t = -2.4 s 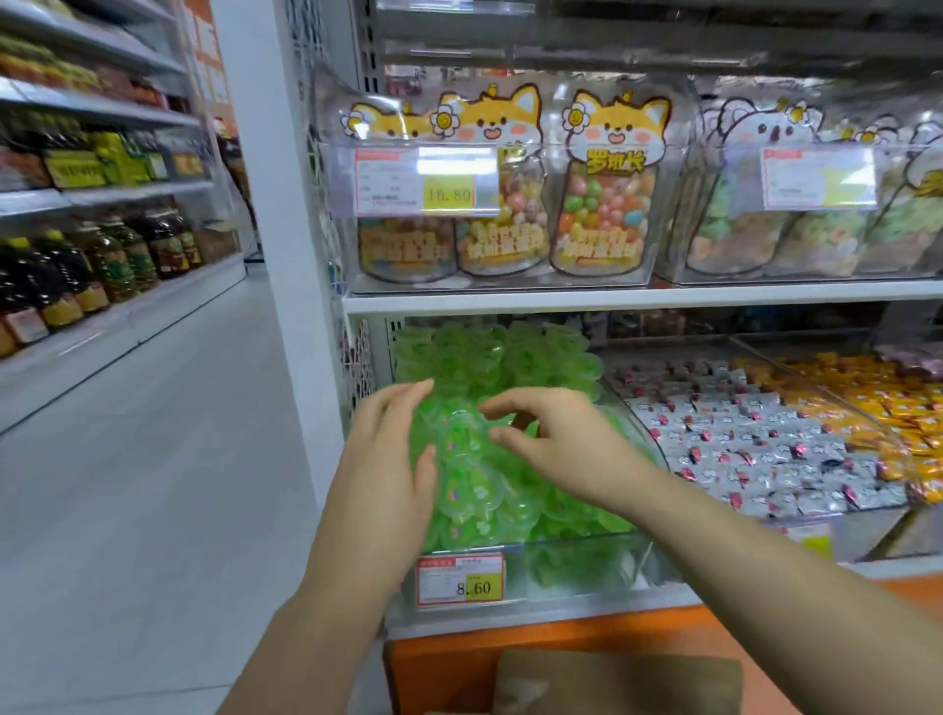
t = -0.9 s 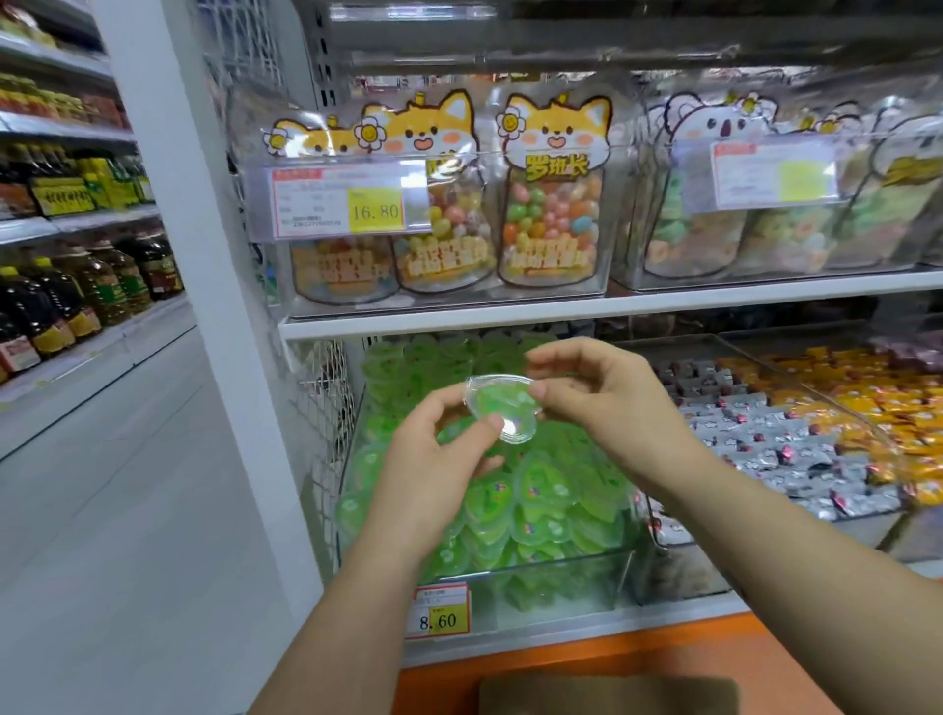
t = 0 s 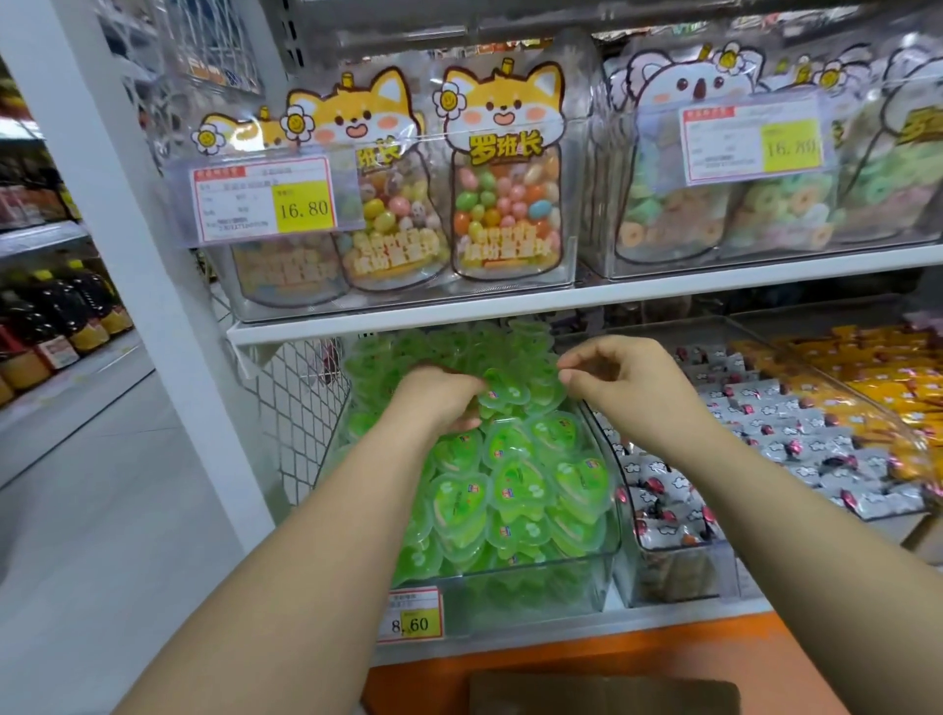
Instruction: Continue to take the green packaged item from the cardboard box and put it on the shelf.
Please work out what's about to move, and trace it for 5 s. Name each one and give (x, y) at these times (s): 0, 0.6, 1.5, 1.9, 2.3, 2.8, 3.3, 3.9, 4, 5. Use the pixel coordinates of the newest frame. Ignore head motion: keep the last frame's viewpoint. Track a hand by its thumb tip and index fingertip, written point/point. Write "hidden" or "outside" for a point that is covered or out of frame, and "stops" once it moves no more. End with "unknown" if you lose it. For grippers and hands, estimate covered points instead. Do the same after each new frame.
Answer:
left hand: (483, 388)/(477, 394) (475, 372)/(466, 362) (490, 399)/(496, 377) (491, 395)/(493, 372) (492, 398)/(492, 373) (476, 396)/(483, 371) outside outside outside outside
right hand: (557, 371)/(554, 369) (550, 405)/(519, 367) (572, 405)/(531, 376) (579, 402)/(531, 371) (576, 400)/(528, 367) (601, 413)/(561, 382) (707, 696)/(682, 661) outside outside outside

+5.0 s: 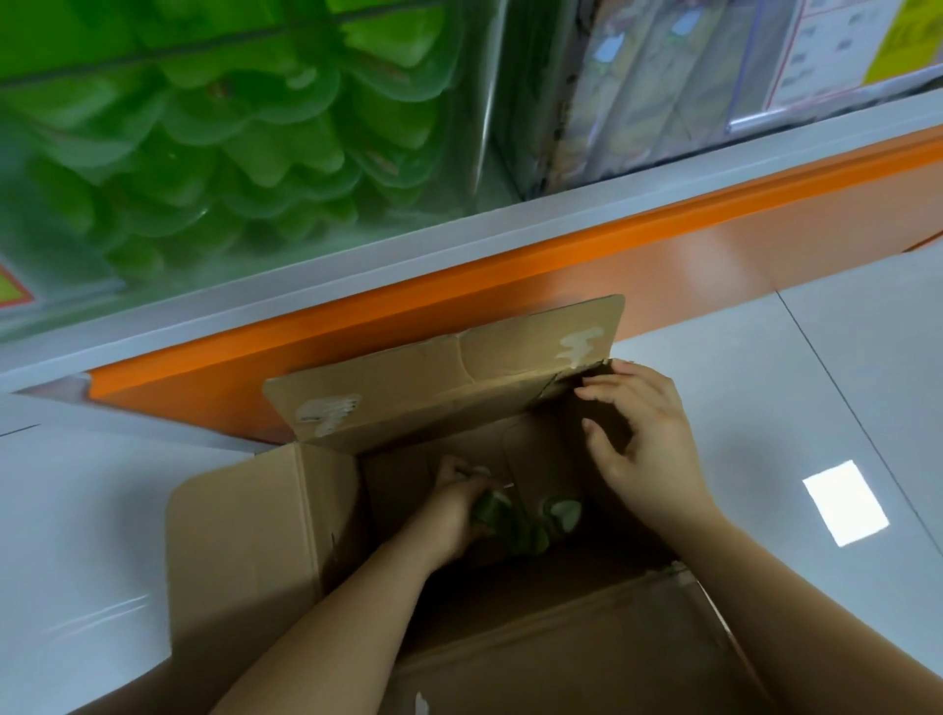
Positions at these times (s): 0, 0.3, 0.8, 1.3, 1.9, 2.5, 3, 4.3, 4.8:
green jelly cup with white base: (491, 509) (453, 519) (350, 528) (341, 521) (316, 500) (250, 637) hidden hidden hidden
bunch of green jelly cups: (480, 484) (427, 504) (330, 524) (313, 511) (289, 500) (184, 593) hidden hidden hidden
small bunch of green jelly cups: (548, 520) (548, 520) (518, 533) (455, 557) (448, 564) (453, 549) hidden hidden hidden
left hand: (492, 492)/(493, 475) (464, 545)/(479, 498) (372, 557)/(350, 511) (358, 544)/(356, 504) (332, 533)/(307, 478) (317, 712)/(275, 591) unknown
right hand: (588, 417)/(577, 388) (537, 459)/(525, 421) (519, 549)/(516, 477) (460, 586)/(424, 515) (452, 583)/(428, 559) (459, 606)/(389, 561) unknown

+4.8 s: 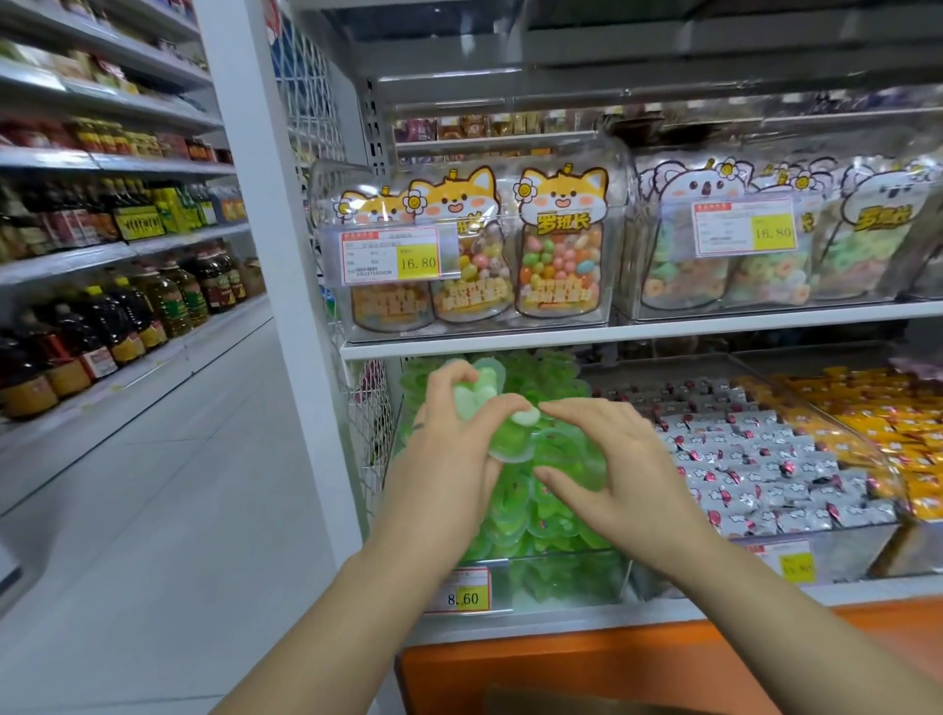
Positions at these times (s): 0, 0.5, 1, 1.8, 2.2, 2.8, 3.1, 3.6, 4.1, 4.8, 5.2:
green jelly cup with white base: (514, 433) (535, 438) (624, 399) (606, 424) stops
bunch of green jelly cups: (476, 392) (490, 402) (461, 394) (499, 443) (486, 461) (480, 454) (480, 454) hidden hidden hidden hidden
green jelly cup with heart base: hidden hidden hidden hidden hidden hidden (480, 452) (500, 429) (517, 409) (495, 406) (500, 404)
left hand: (503, 451)/(531, 403) (525, 465)/(546, 413) (476, 451)/(494, 414) (437, 507)/(499, 466) (418, 537)/(475, 505) (449, 483)/(491, 424) (452, 470)/(457, 396) (442, 469)/(456, 404) (503, 420)/(497, 377) (516, 429)/(500, 380) (511, 425)/(496, 386)
right hand: (535, 470)/(531, 409) (534, 475)/(532, 399) (607, 422)/(624, 371) (624, 431)/(607, 404) (599, 411)/(582, 390) (495, 459)/(488, 412) (464, 468)/(466, 419) (487, 437)/(496, 396) (519, 444)/(536, 398) (591, 440)/(591, 402) (581, 440)/(580, 405)

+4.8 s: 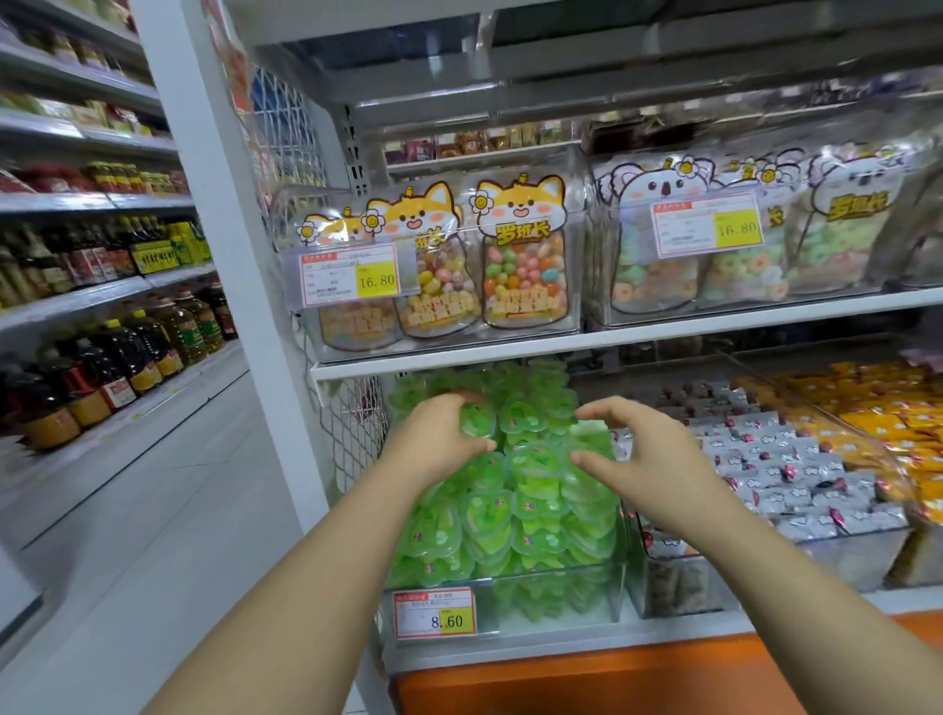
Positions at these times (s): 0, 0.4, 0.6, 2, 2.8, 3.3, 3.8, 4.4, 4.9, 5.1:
green jelly cup: hidden hidden hidden (420, 460) (434, 497) (431, 426) (437, 430) (435, 427) (430, 435) (430, 435)
left hand: (498, 443)/(483, 394) (495, 439)/(481, 400) (492, 439)/(482, 401) (435, 468)/(425, 422) (421, 503)/(436, 457) (411, 433)/(413, 426) (418, 442)/(424, 449) (419, 442)/(422, 450) (415, 432)/(398, 420) (394, 438)/(404, 426)
right hand: (569, 451)/(569, 412) (559, 451)/(557, 415) (559, 455)/(557, 419) (490, 473)/(482, 448) (448, 527)/(446, 476) (494, 440)/(493, 430) (510, 441)/(508, 432) (519, 443)/(517, 437) (546, 456)/(547, 422) (517, 484)/(516, 422)

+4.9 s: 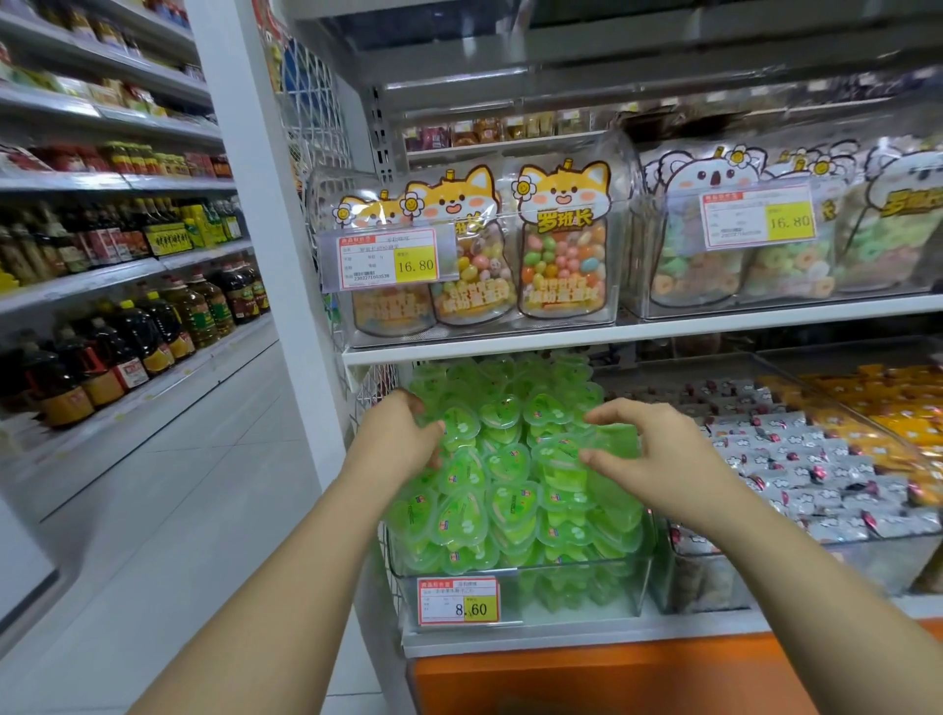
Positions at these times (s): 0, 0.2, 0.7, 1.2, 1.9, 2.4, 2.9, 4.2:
green jelly cup: hidden hidden (611, 475) (611, 475) (611, 475) (611, 475) (609, 468) (392, 450)
left hand: (441, 420)/(423, 408) (421, 425)/(430, 414) (374, 482)/(384, 473) (342, 471)/(350, 462) (351, 477)/(363, 463) (361, 477)/(371, 466) (419, 482)/(433, 468) (375, 455)/(401, 438)
right hand: (576, 448)/(577, 414) (546, 476)/(545, 413) (417, 453)/(436, 405) (381, 427)/(409, 393) (411, 447)/(414, 399) (416, 447)/(415, 396) (581, 487)/(580, 436) (402, 473)/(397, 441)

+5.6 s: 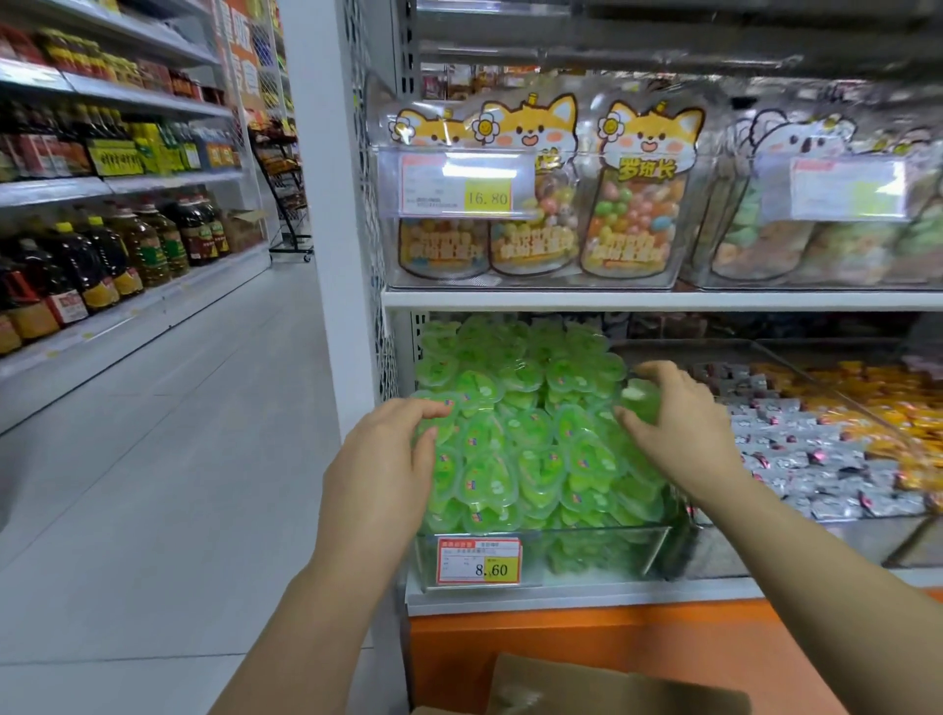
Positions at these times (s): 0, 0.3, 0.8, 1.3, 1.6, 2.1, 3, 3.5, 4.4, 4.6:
green jelly cup with white base: (639, 400) (650, 396) (518, 418) (503, 392) (484, 416) stops
left hand: (429, 424)/(451, 403) (434, 424)/(455, 404) (516, 451)/(530, 397) (465, 415)/(473, 398) (443, 438)/(454, 389) (448, 436)/(457, 383) (501, 563)/(510, 480) (494, 528)/(509, 460) (500, 523)/(507, 461) (520, 516)/(534, 459)
right hand: (617, 409)/(640, 372) (630, 399)/(648, 374) (490, 414)/(508, 388) (517, 396)/(520, 391) (504, 417)/(505, 406) (503, 413)/(497, 402) (547, 517)/(537, 475) (548, 496)/(539, 477) (645, 499)/(648, 472) (651, 497)/(640, 478)

